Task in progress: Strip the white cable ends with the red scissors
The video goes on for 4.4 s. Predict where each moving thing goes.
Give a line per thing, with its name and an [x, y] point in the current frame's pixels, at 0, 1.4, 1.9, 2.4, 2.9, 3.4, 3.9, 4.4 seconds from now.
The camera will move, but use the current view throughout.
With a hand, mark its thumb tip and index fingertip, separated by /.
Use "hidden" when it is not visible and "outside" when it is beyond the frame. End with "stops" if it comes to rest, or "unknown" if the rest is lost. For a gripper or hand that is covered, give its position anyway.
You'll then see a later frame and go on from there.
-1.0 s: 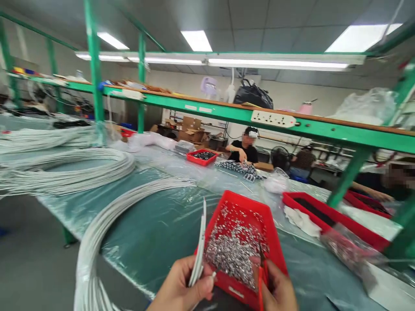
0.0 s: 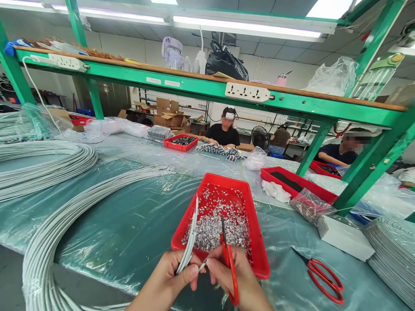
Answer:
red-handled scissors: [228, 257] hidden [249, 262] [211, 285] [230, 270] [213, 284] [236, 265] [235, 267]
left hand: [202, 265]/[198, 289] [203, 259]/[199, 278] [200, 256]/[198, 275] [204, 255]/[195, 282] [202, 255]/[194, 280] [202, 259]/[197, 280] [201, 269]/[201, 280] [199, 258]/[202, 263]

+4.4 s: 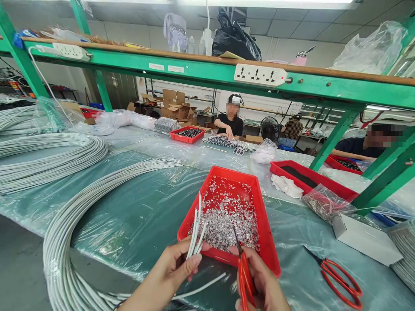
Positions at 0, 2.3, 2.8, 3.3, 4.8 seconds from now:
small bunch of white cables: [195, 245] [197, 261] [199, 260] [206, 274] [204, 250]
left hand: [205, 255]/[208, 259] [214, 278]/[205, 287] [213, 277]/[207, 282] [217, 299]/outside [229, 261]/[221, 262]

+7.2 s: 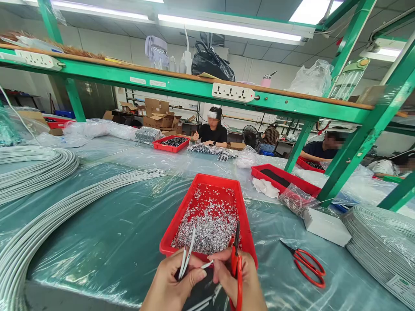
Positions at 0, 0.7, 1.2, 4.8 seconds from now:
red-handled scissors: [237, 261] [224, 253] [230, 268] [233, 244]
small bunch of white cables: [185, 263] [183, 266] [188, 266] [165, 264]
left hand: [206, 267]/[204, 277] [199, 264]/[202, 271] [211, 270]/[206, 285] [183, 272]/[174, 280]
right hand: [215, 260]/[212, 261] [211, 257]/[212, 270] [213, 277]/[219, 276] [224, 249]/[225, 234]

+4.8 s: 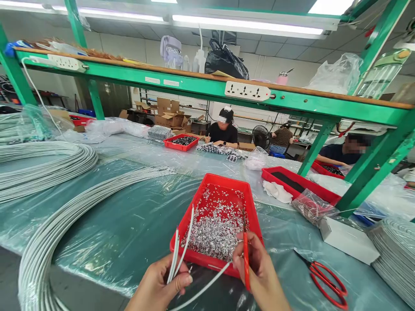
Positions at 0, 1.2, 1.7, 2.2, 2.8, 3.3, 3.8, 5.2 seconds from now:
red-handled scissors: [246, 251] hidden hidden [218, 296] [215, 293] [215, 290] [220, 290] [243, 234]
small bunch of white cables: [176, 263] [171, 285] [168, 285] [166, 288] [178, 298] [180, 290] [177, 292] hidden
left hand: [193, 273]/[184, 280] [194, 292]/[189, 302] [185, 298]/[180, 305] outside outside [199, 305]/outside [196, 309]/outside unknown

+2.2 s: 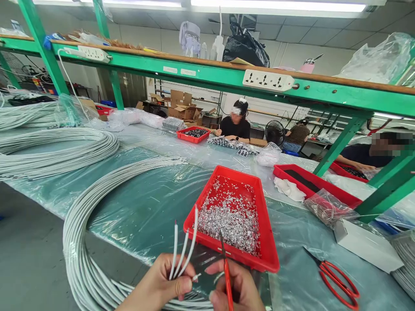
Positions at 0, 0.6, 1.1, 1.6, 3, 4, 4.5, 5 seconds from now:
red-handled scissors: [227, 275] [224, 272] [224, 269] [229, 270] [252, 224] [280, 264] [268, 272] [259, 278]
small bunch of white cables: [180, 261] [191, 271] [192, 264] [190, 266] hidden [212, 259] stops
left hand: [196, 282]/[193, 286] [207, 294]/[201, 309] [210, 279]/[201, 290] [207, 282]/[206, 293] unknown
right hand: [209, 293]/[206, 274] [211, 274]/[212, 284] [213, 265]/[206, 283] [211, 272]/[211, 278] [250, 225]/[261, 235] [281, 262]/[262, 239] unknown

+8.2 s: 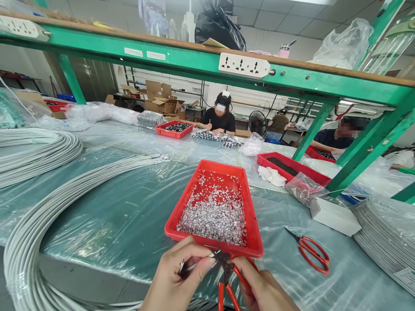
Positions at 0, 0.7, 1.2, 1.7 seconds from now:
red-handled scissors: [228, 275] [239, 270] [248, 266] [226, 279]
small bunch of white cables: [188, 265] [188, 269] [188, 274] [190, 266]
left hand: [211, 257]/[213, 265] [210, 256]/[210, 267] [212, 265]/[213, 276] [207, 252]/[211, 270]

